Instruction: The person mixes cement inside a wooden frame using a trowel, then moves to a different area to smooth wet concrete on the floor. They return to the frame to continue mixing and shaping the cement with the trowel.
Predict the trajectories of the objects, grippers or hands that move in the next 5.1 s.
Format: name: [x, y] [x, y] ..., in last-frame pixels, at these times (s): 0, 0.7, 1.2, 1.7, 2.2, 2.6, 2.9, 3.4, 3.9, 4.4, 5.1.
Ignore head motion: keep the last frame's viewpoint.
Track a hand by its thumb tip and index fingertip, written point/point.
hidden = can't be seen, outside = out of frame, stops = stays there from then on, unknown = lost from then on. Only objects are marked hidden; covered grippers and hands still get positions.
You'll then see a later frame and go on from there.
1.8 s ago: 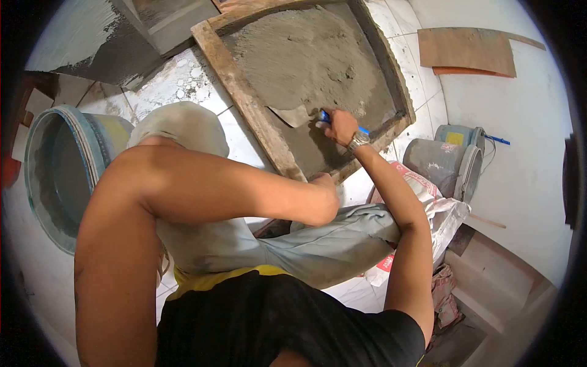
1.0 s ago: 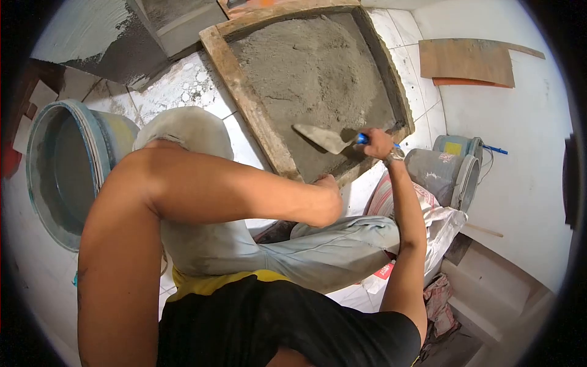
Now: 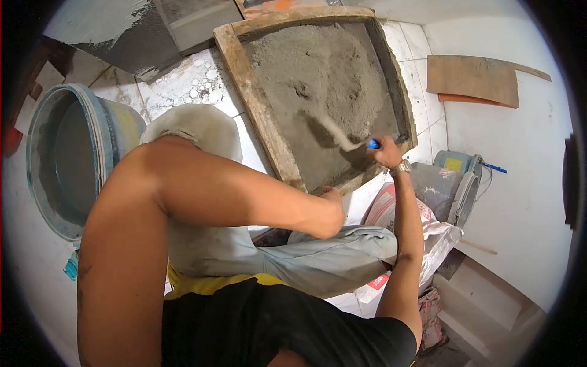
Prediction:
blue-handled trowel: [346, 142] [295, 117] [356, 119] [296, 128] [297, 102] [356, 106] [351, 118] [289, 116] [286, 106] [298, 111] [352, 124]
right hand: [368, 148]/[370, 146] [314, 132]/[319, 123] [355, 136]/[354, 141] [313, 142]/[320, 133] [311, 122]/[325, 117] [358, 118]/[359, 125] [354, 125]/[356, 133] [300, 124]/[303, 134] [296, 117]/[300, 126] [312, 127]/[323, 122] [357, 130]/[354, 139]

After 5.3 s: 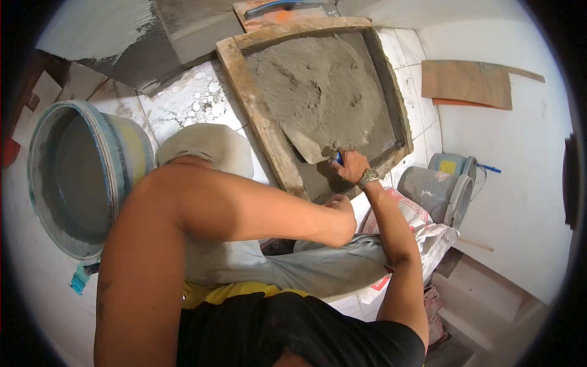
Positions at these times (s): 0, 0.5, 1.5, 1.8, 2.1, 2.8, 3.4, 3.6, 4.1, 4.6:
blue-handled trowel: [316, 154] [325, 120] [285, 112] [298, 123] [273, 103] [297, 111] [345, 135] [315, 149] [312, 116] [318, 132]
right hand: [335, 161]/[342, 155] [338, 134]/[348, 133] [300, 127]/[309, 128] [311, 131]/[314, 142] [286, 109]/[290, 119] [312, 123]/[323, 121] [348, 140]/[346, 150] [334, 156]/[342, 154] [332, 129]/[341, 127] [340, 144]/[342, 150]

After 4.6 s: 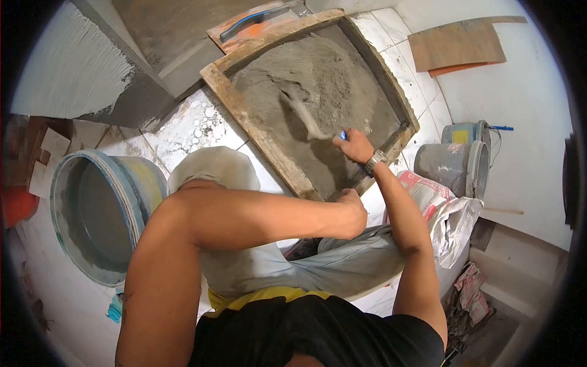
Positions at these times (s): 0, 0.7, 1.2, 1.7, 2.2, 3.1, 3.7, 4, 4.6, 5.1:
blue-handled trowel: [315, 131] [277, 104] [335, 110] [290, 135] [282, 108] [302, 127] [307, 126] [302, 147] [328, 109] [297, 146]
right hand: [338, 138]/[342, 143] [288, 116]/[300, 116] [334, 123]/[338, 133] [309, 143]/[318, 143] [295, 112]/[300, 123] [317, 131]/[325, 141] [322, 134]/[332, 140] [320, 151]/[329, 146] [336, 123]/[342, 130] [318, 151]/[326, 148]

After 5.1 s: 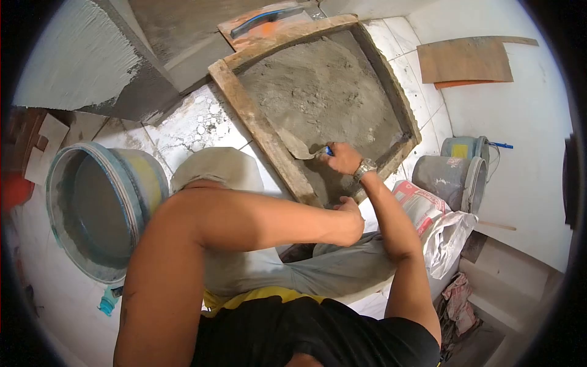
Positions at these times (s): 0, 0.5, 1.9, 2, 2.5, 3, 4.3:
blue-handled trowel: [302, 151] [292, 118] [312, 148] [305, 147] [295, 111] [299, 119] [330, 122]
right hand: [322, 158]/[330, 155] [303, 126]/[309, 141] [332, 155]/[341, 152] [323, 152]/[332, 148] [306, 116]/[312, 129] [316, 130]/[326, 127] [341, 136]/[351, 141]

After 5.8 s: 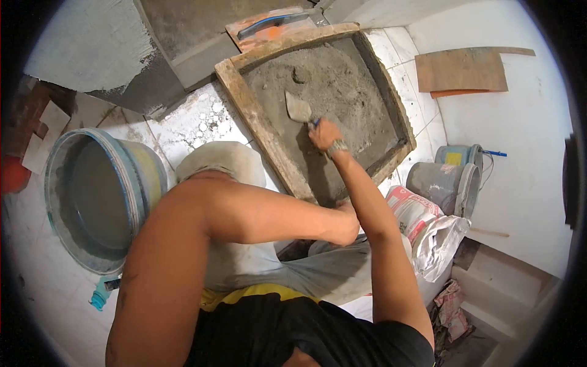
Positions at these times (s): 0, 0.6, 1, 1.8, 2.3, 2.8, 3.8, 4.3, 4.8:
blue-handled trowel: [302, 113] [313, 141] [281, 128] [310, 144] [303, 102] [304, 119] [281, 116] [300, 129] [323, 103]
right hand: [311, 130]/[322, 128] [329, 148]/[334, 155] [293, 129]/[301, 140] [324, 152]/[331, 155] [315, 115]/[327, 115] [319, 126]/[325, 138] [296, 120]/[303, 130] [318, 137]/[327, 135] [329, 117]/[336, 122]

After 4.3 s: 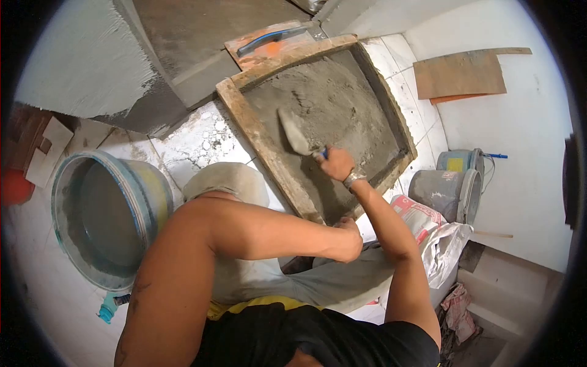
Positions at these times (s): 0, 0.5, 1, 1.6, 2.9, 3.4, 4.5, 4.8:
blue-handled trowel: [302, 146] [324, 120] [316, 112] [278, 84] [304, 125] [304, 109] [302, 121] [278, 97]
left hand: [331, 254]/[335, 247] [333, 250]/[337, 243] [330, 253]/[337, 244] [338, 245]/[345, 237] [335, 251]/[340, 243] [331, 249]/[336, 244] [332, 260]/[333, 256] [316, 269]/[325, 266]
right hand: [319, 154]/[329, 151] [330, 133]/[337, 137] [324, 133]/[327, 138] [310, 81]/[313, 74] [318, 146]/[327, 139] [312, 131]/[320, 127] [308, 135]/[307, 140] [275, 110]/[272, 115]

